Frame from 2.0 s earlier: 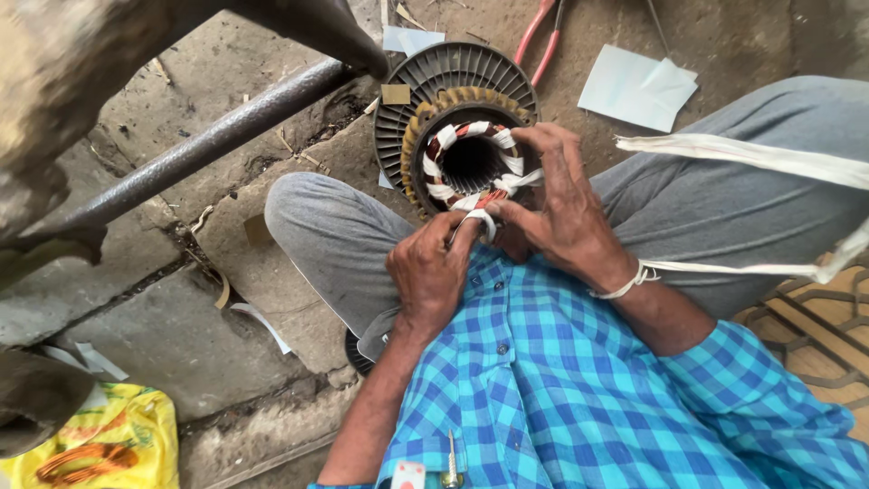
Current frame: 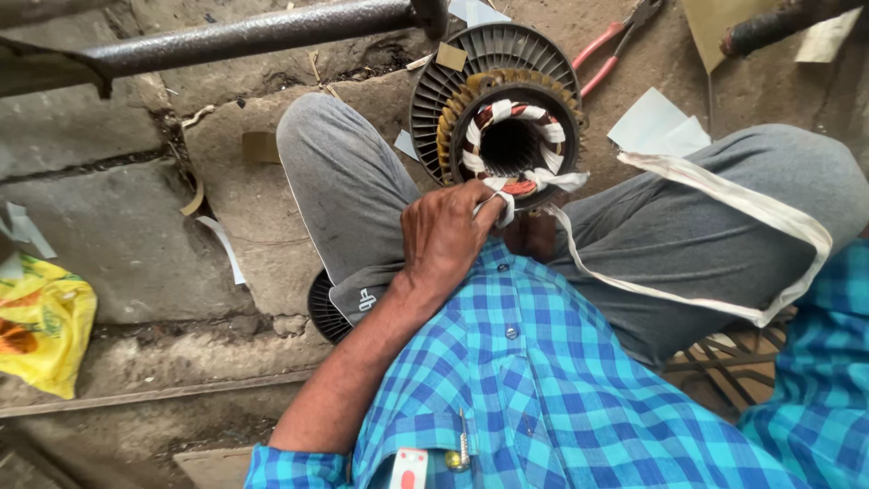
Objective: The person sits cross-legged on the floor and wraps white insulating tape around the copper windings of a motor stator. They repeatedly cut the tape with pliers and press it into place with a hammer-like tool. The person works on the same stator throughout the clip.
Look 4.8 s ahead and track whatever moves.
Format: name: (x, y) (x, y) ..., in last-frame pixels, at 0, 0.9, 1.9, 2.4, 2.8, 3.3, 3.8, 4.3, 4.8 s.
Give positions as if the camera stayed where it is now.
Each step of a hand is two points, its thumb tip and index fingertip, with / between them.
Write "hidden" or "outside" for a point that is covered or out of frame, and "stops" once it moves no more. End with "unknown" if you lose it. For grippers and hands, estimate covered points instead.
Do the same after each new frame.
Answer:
long white insulating tape: (754, 315) (615, 282) (625, 282) (748, 208) (746, 208) (759, 214) (765, 220) (772, 221) (757, 329)
hammer with red and yellow handle: hidden (691, 298) (614, 353) (585, 313) (587, 312) (550, 321) (563, 301) (587, 314) (600, 303)
left hand: (501, 203)/(488, 197) (499, 200)/(489, 200) (540, 189)/(453, 115) (550, 186)/(464, 108) (553, 179)/(465, 108) (553, 177)/(463, 110) (554, 186)/(465, 111) (548, 190)/(459, 115) (524, 204)/(447, 127)

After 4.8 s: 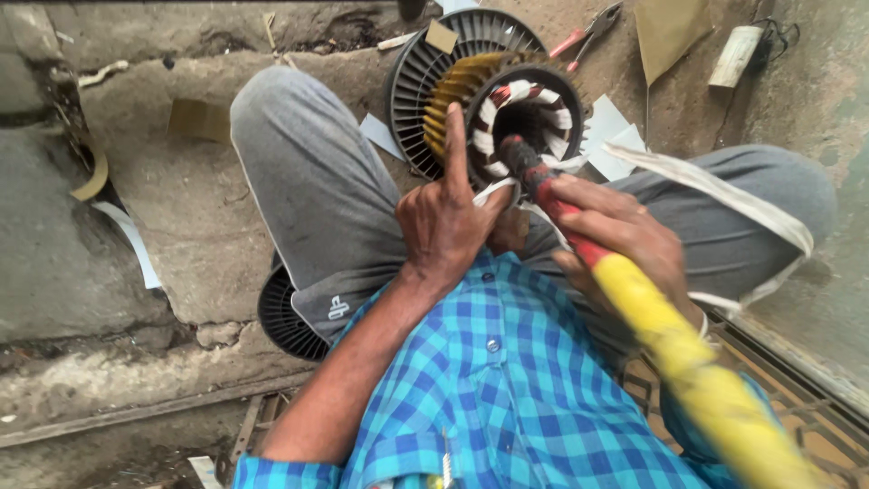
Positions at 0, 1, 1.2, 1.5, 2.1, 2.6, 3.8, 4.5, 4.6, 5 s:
long white insulating tape: (740, 302) (750, 294) (744, 297) (746, 305) (744, 315) (742, 316) (732, 308) (720, 304) (708, 296) (716, 287)
hammer with red and yellow handle: (625, 283) (636, 53) hidden hidden hidden hidden hidden hidden hidden hidden
left hand: (513, 193)/(446, 107) (475, 227)/(444, 157) (473, 238)/(473, 217) (478, 243)/(481, 226) (501, 242)/(504, 186) (505, 183)/(496, 171) (494, 160)/(485, 148) (500, 199)/(518, 185) (499, 226)/(516, 214) (492, 239)/(509, 224)
right hand: (551, 257)/(574, 213) (517, 188)/(530, 171) (502, 192)/(523, 177) (508, 188)/(525, 173) (533, 220)/(529, 204) (549, 167)/(557, 164) (519, 133)/(534, 115) (583, 229)/(591, 216) (775, 257)/(771, 246) (691, 270)/(699, 249)

